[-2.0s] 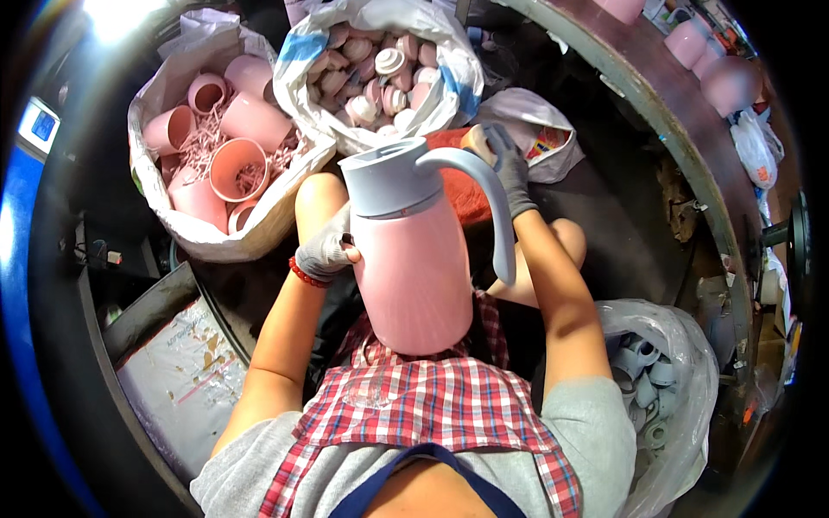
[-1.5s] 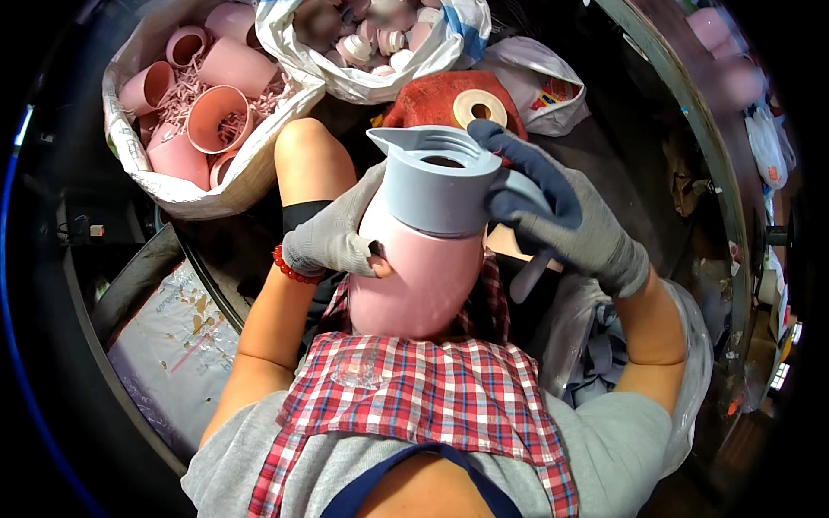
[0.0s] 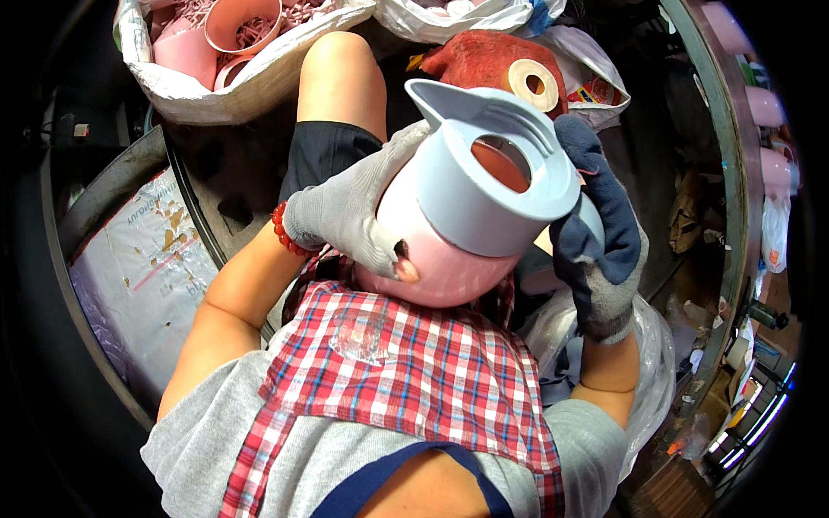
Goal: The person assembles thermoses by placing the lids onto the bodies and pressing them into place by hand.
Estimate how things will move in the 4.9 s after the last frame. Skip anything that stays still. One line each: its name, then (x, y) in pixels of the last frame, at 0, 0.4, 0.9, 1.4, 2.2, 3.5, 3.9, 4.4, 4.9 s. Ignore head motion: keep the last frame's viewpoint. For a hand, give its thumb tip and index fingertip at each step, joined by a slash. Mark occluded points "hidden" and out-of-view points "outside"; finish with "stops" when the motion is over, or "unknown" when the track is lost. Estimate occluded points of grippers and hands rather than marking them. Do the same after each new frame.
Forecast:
pink thermos body: (434, 256) (436, 254) (425, 263) (430, 278) (429, 264) (426, 268) (432, 268) (446, 278) (451, 281)
blue-grey thermos lid with handle: (496, 171) (511, 158) (483, 175) (447, 184) (503, 172) (442, 174) (452, 178) (467, 183) (449, 187)
left hand: (405, 292)/(456, 127) (396, 306)/(446, 110) (397, 299)/(434, 122) (382, 297)/(439, 157) (396, 312)/(433, 121) (394, 281)/(411, 134) (402, 280)/(420, 141) (473, 246)/(462, 100) (450, 260)/(443, 111)
right hand: (549, 227)/(572, 138) (588, 222)/(596, 124) (544, 228)/(563, 133) (503, 236)/(521, 142) (570, 242)/(593, 147) (498, 214)/(497, 128) (502, 216)/(503, 137) (516, 219)/(532, 138) (499, 228)/(506, 140)

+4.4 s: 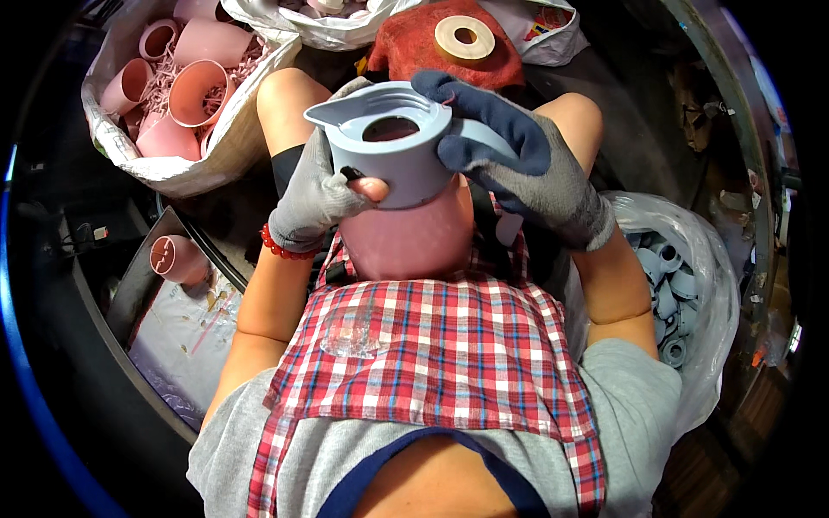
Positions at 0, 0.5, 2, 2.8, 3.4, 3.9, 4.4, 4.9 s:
pink thermos body: (407, 237) (411, 237) (400, 222) (396, 223) (387, 224) (384, 231) (397, 174) (387, 181)
blue-grey thermos lid with handle: (386, 145) (365, 155) (416, 134) (409, 140) (394, 128) (388, 144) (528, 23) (699, 330)
left hand: (393, 193)/(370, 82) (373, 212)/(356, 98) (399, 280)/(385, 108) (403, 273)/(387, 113) (391, 268)/(351, 102) (392, 268)/(370, 121) (374, 239)/(320, 103) (302, 193)/(323, 134)
right hand: (442, 156)/(430, 79) (416, 168)/(401, 93) (453, 203)/(429, 89) (454, 204)/(441, 124) (448, 193)/(433, 114) (441, 207)/(424, 135) (566, 32)/(553, 6) (690, 327)/(713, 330)

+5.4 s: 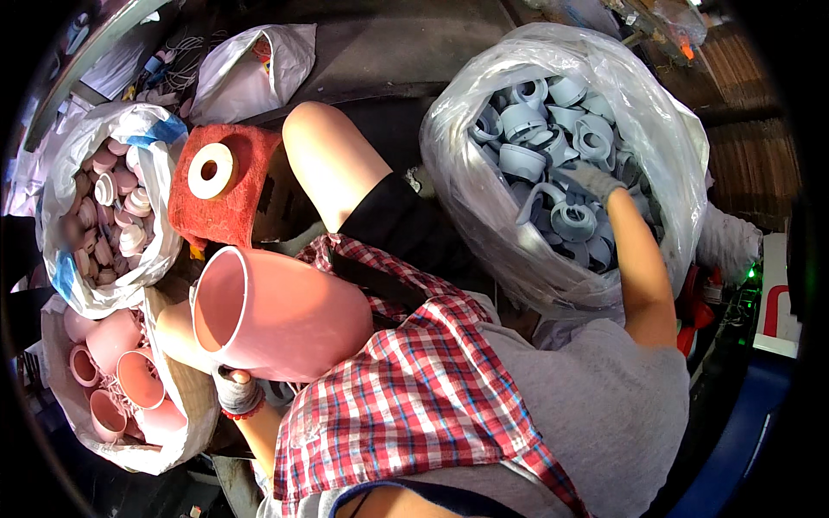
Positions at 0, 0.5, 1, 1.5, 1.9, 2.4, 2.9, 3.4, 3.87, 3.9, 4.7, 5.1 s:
pink thermos body: (280, 315) (296, 314) (279, 324) (279, 331) (258, 354) (277, 382) (256, 376) (299, 366) (306, 383) (306, 384) (316, 381) (307, 384)
blue-grey thermos lid with handle: hidden hidden hidden hidden (495, 167) (422, 205) (404, 206) (223, 312) (232, 337) (232, 338) (245, 348) (231, 350)
left hand: (224, 377)/(220, 326) (261, 376)/(234, 322) (267, 375)/(226, 286) (265, 372)/(212, 290) (255, 421)/(186, 303) (297, 435)/(216, 343) (279, 435)/(194, 337) (325, 399)/(212, 314) (322, 411)/(219, 319) (321, 411)/(220, 320) (335, 408)/(239, 326) (286, 434)/(222, 331)
right hand: (555, 175)/(570, 171) (570, 234)/(572, 214) (548, 124)/(551, 85) (570, 120)/(574, 102) (513, 97)/(487, 93) (458, 221)/(434, 188) (435, 232)/(423, 185) (278, 352)/(171, 240) (288, 364)/(175, 279) (289, 364)/(175, 281) (299, 365)/(189, 294) (275, 358)/(191, 303)

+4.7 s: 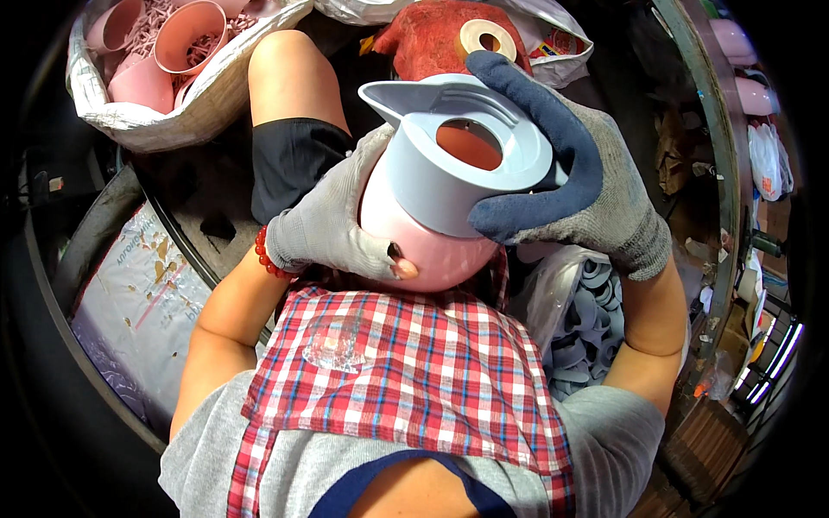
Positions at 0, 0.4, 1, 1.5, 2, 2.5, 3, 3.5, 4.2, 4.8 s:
pink thermos body: (425, 246) (423, 239) (416, 227) (422, 236) (436, 242) (444, 251) (430, 228) (426, 225) (447, 232) (442, 244)
blue-grey thermos lid with handle: (461, 155) (419, 130) (388, 119) (402, 129) (443, 134) (455, 144) (403, 122) (394, 113) (446, 121) (503, 148)
left hand: (408, 283)/(422, 126) (372, 253)/(390, 102) (351, 200)/(365, 116) (381, 213)/(383, 110) (435, 169)/(438, 87) (452, 188)/(450, 95) (362, 145)/(393, 94) (331, 136)/(384, 96) (443, 162)/(424, 59) (425, 265)/(466, 97)
right hand: (486, 231)/(489, 69) (453, 193)/(445, 63) (402, 102)/(413, 83) (417, 168)/(421, 76) (453, 165)/(462, 78) (473, 186)/(489, 86) (409, 140)/(436, 86) (395, 126)/(429, 83) (453, 147)/(457, 84) (508, 218)/(523, 70)

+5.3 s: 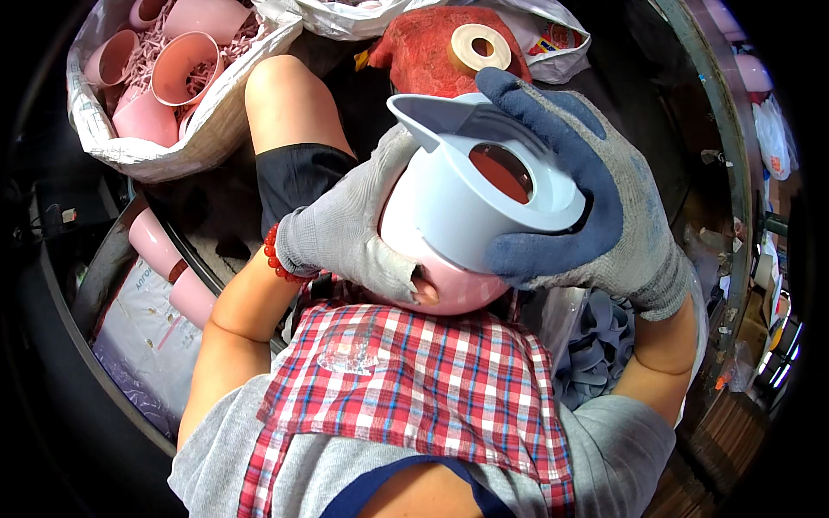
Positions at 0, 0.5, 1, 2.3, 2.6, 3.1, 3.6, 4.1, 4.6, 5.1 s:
pink thermos body: (438, 269) (446, 271) (441, 271) (436, 279) (433, 280) (423, 279) (435, 276) stops
blue-grey thermos lid with handle: (490, 184) (501, 182) (494, 179) (497, 190) (496, 190) (457, 185) (401, 170) (443, 165) (469, 174) (471, 173)
left hand: (416, 311)/(463, 128) (425, 298)/(464, 136) (434, 299)/(458, 120) (422, 313)/(450, 124) (425, 317)/(452, 124) (417, 306)/(439, 132) (395, 293)/(387, 143) (412, 291)/(374, 114) (426, 306)/(418, 110) (417, 315)/(416, 113)
right hand: (501, 267)/(500, 86) (519, 280)/(506, 86) (502, 265)/(498, 91) (511, 285)/(498, 92) (505, 278)/(497, 88) (473, 262)/(459, 93) (397, 216)/(381, 111) (452, 233)/(431, 88) (485, 249)/(464, 86) (493, 246)/(465, 89)

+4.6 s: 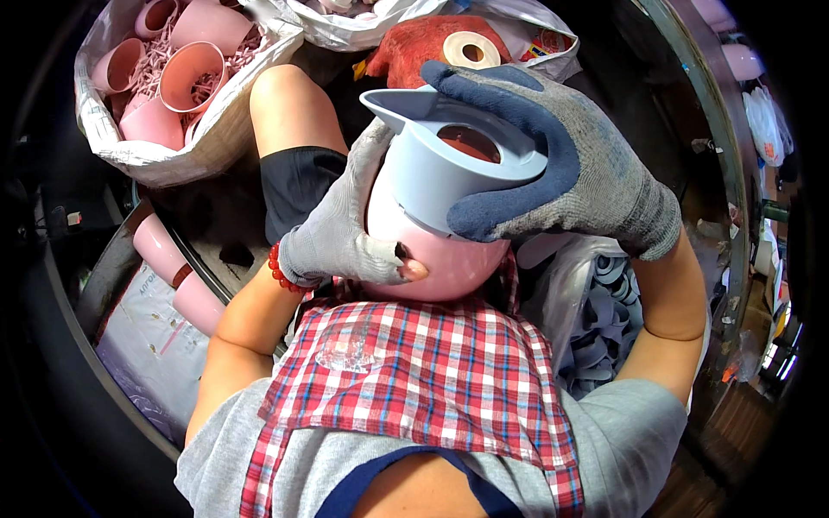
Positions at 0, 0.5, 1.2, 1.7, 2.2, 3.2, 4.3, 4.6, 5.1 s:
pink thermos body: (431, 256) (431, 256) (427, 261) (454, 196) (436, 184) (408, 190) (381, 260) (385, 247) (369, 266)
blue-grey thermos lid with handle: (457, 159) (460, 160) (462, 165) (650, 157) hidden hidden hidden hidden hidden
blue-grey thermos lid with handle: hidden hidden hidden hidden hidden (701, 312) (389, 152) (368, 109) (357, 162)
left hand: (422, 287)/(410, 108) (415, 301)/(409, 111) (423, 298)/(415, 115) (416, 214)/(399, 93) (393, 151)/(404, 82) (370, 207)/(374, 93) (373, 306)/(353, 112) (371, 299)/(336, 116) (379, 321)/(333, 120)
right hand: (477, 231)/(448, 80) (485, 228)/(450, 84) (483, 237)/(457, 87) (636, 200)/(686, 104) (635, 351)/(642, 353) (714, 338)/(732, 329) (449, 256)/(434, 12) (405, 223)/(357, 9) (377, 235)/(322, 90)

